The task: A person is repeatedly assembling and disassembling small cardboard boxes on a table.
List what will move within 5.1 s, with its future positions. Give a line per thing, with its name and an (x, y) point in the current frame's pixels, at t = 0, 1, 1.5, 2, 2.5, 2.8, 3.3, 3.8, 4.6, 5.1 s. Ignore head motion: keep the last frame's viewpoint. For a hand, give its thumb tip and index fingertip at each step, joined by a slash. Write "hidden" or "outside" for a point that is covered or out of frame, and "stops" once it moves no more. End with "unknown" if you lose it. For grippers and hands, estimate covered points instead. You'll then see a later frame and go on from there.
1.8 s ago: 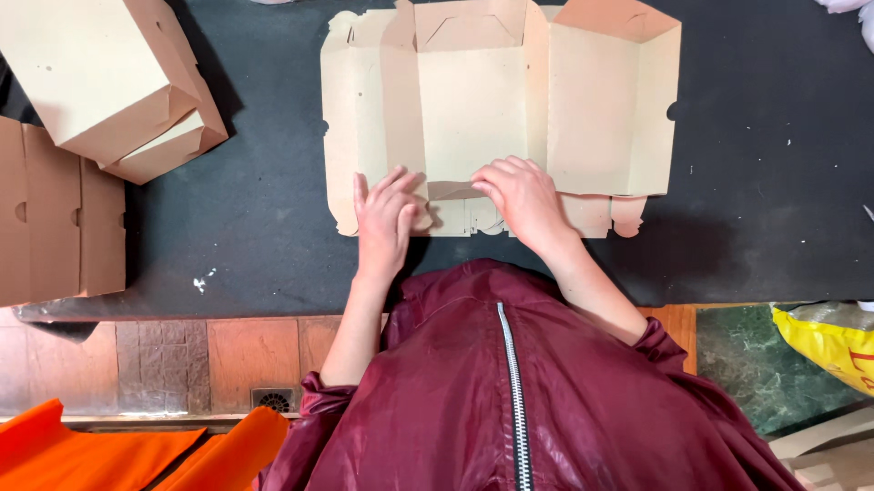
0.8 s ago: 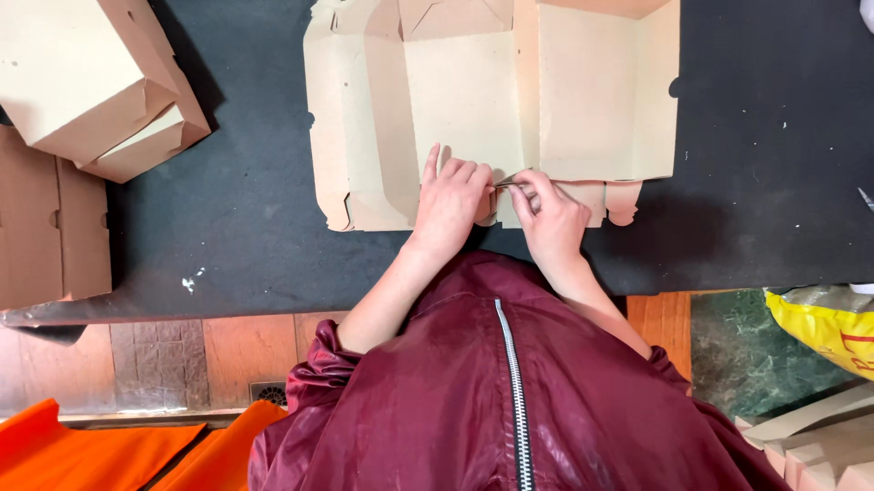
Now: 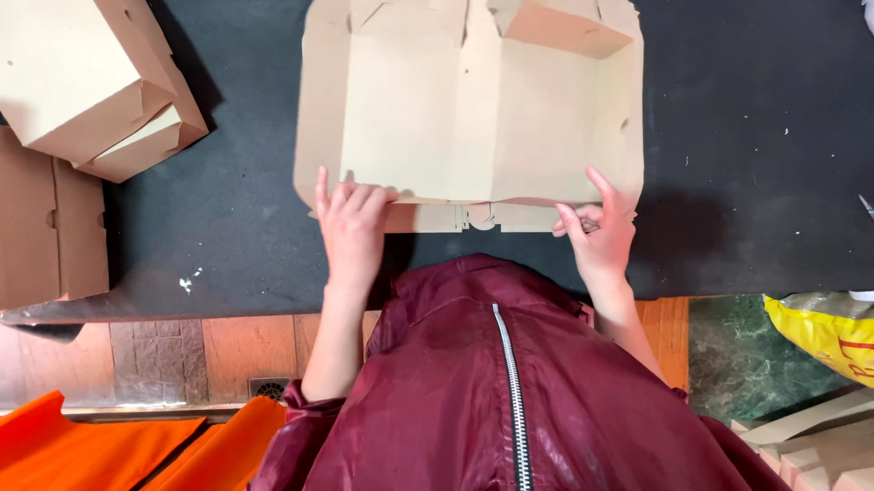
brown cardboard clamshell box: (471, 109) (427, 112) (428, 109) (600, 145) (605, 114) (533, 116) (520, 112) (524, 111) (524, 125) (533, 123)
left hand: (398, 197)/(396, 199) (511, 192)/(511, 188) (506, 209)/(509, 209) (569, 275)/(582, 250) (535, 240)/(537, 227) (407, 166)/(411, 153) (457, 234)/(451, 233) (452, 228)/(457, 222) (418, 217)/(422, 216) (381, 178)/(403, 165)
right hand: (564, 207)/(585, 178) (541, 197)/(540, 194) (608, 185)/(593, 187) (717, 243)/(721, 215) (570, 290)/(558, 256) (526, 271)/(530, 220) (479, 212)/(481, 209) (474, 209)/(477, 204) (497, 249)/(499, 238) (717, 167)/(706, 103)

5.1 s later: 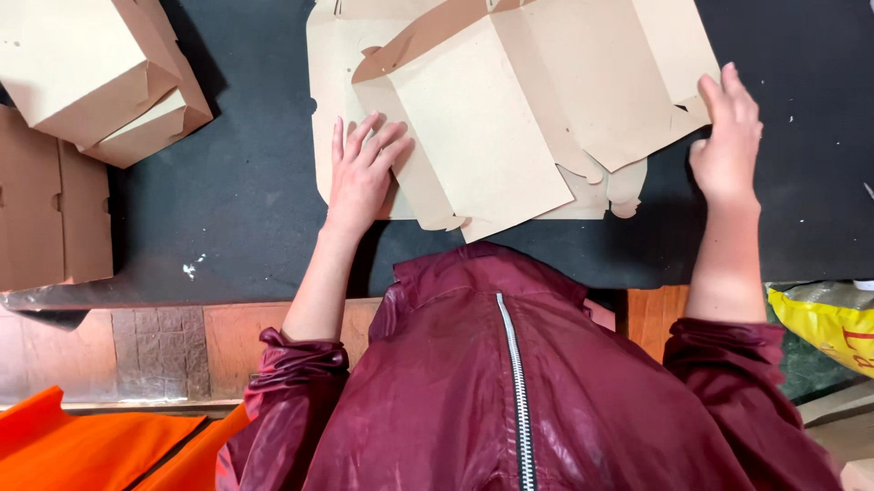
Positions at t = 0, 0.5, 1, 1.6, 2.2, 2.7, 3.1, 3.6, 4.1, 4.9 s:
brown cardboard clamshell box: (533, 102) (532, 97) (525, 121) (478, 88) (471, 95) (468, 103) (459, 107) (538, 88) stops
brown cardboard clamshell box: (79, 61) (79, 61) (79, 61) (79, 61) (79, 61) (79, 61) (79, 61) (79, 61) (59, 81) (415, 109)
left hand: (382, 157)/(404, 143) (379, 135)/(392, 132) (307, 67)/(302, 61) (364, 77)/(328, 31) (509, 151)/(499, 93) (453, 84)/(422, 29) (391, 105)/(346, 65) (276, 121)/(184, 79) (167, 85)/(121, 31) (478, 185)/(432, 149)
right hand: (716, 146)/(705, 82) (725, 99)/(746, 100) outside/(807, 2) (632, 70)/(674, 15) (535, 96)/(571, 55) (543, 69)/(589, 31) (553, 76)/(592, 38) (581, 197)/(620, 159) (580, 195)/(592, 165) (482, 181)/(491, 100)

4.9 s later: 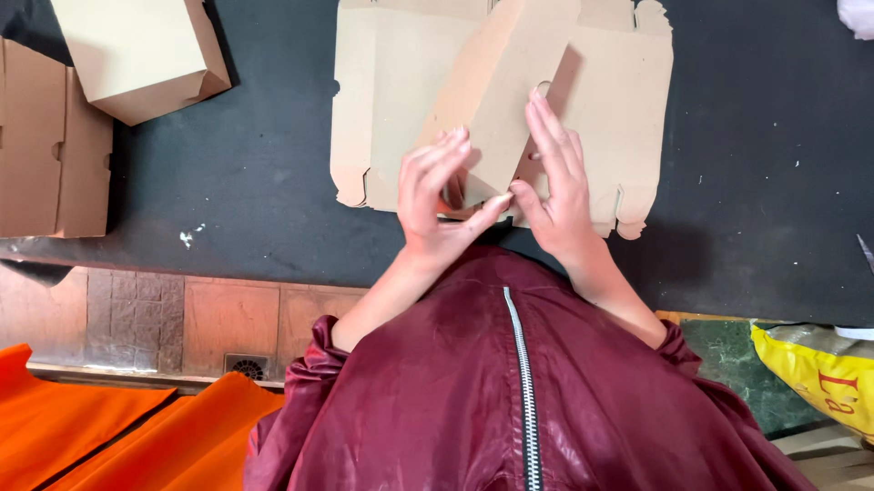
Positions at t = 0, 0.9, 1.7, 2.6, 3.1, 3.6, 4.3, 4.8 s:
brown cardboard clamshell box: (503, 109) (461, 99) (440, 93) (438, 94) (441, 95) (441, 97) (435, 90) (434, 85)
left hand: (506, 191)/(468, 149) (448, 216)/(394, 148) (311, 151)/(300, 136) (515, 181)/(516, 182) (517, 178)/(514, 181) (521, 181)/(521, 178) (443, 188)/(459, 176) (438, 181)/(460, 176)
right hand: (512, 187)/(531, 109) (515, 184)/(523, 112) (548, 177)/(576, 125) (529, 202)/(539, 195) (537, 192)/(545, 194) (549, 203)/(553, 197) (493, 178)/(493, 173) (493, 177)/(504, 173)

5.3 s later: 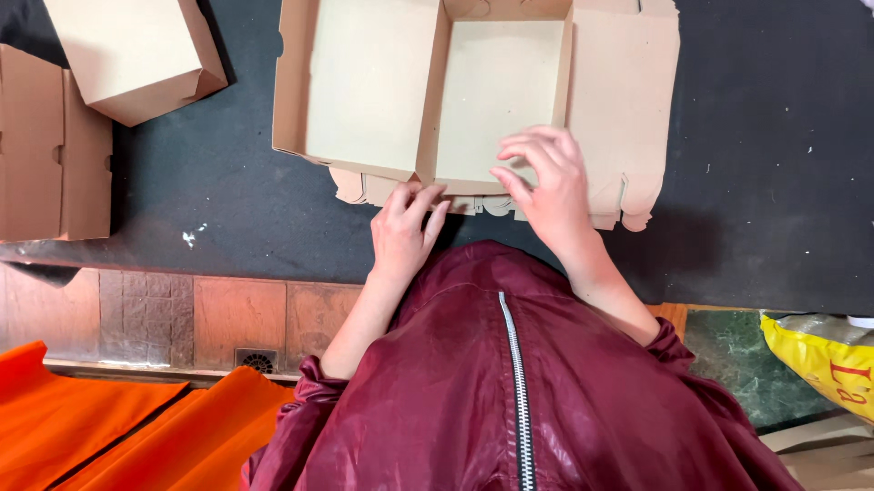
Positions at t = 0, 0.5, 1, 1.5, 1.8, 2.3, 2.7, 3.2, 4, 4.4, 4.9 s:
brown cardboard clamshell box: (426, 89) (429, 94) (647, 111) (656, 95) (593, 93) (555, 87) (557, 84) (563, 88) (570, 89) (566, 89) (463, 101)
left hand: (444, 200)/(442, 185) (452, 214)/(438, 200) (604, 289)/(628, 231) (541, 180)/(539, 177) (463, 125)/(461, 109) (454, 182)/(451, 182) (459, 177)/(457, 178) (425, 183)/(412, 182) (517, 168)/(511, 171) (508, 161)/(501, 164) (423, 199)/(407, 171)
right hand: (497, 166)/(503, 158) (582, 108)/(579, 99) (680, 229)/(761, 207) (626, 258)/(620, 205) (532, 214)/(522, 191) (481, 182)/(481, 166) (476, 176)/(486, 166) (482, 168)/(490, 171) (538, 185)/(538, 175) (556, 178)/(554, 178) (577, 194)/(578, 190)

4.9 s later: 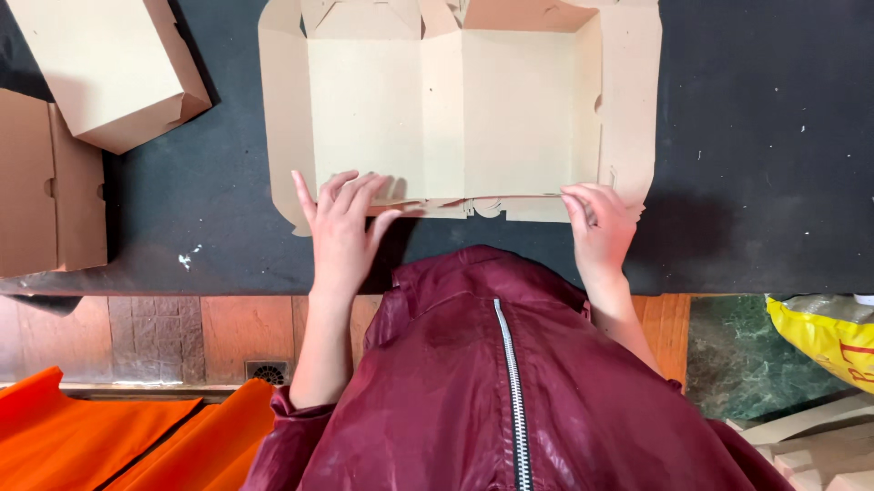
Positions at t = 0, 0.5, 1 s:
left hand: (406, 210)/(388, 183) (512, 184)/(514, 185) (505, 181)/(507, 186)

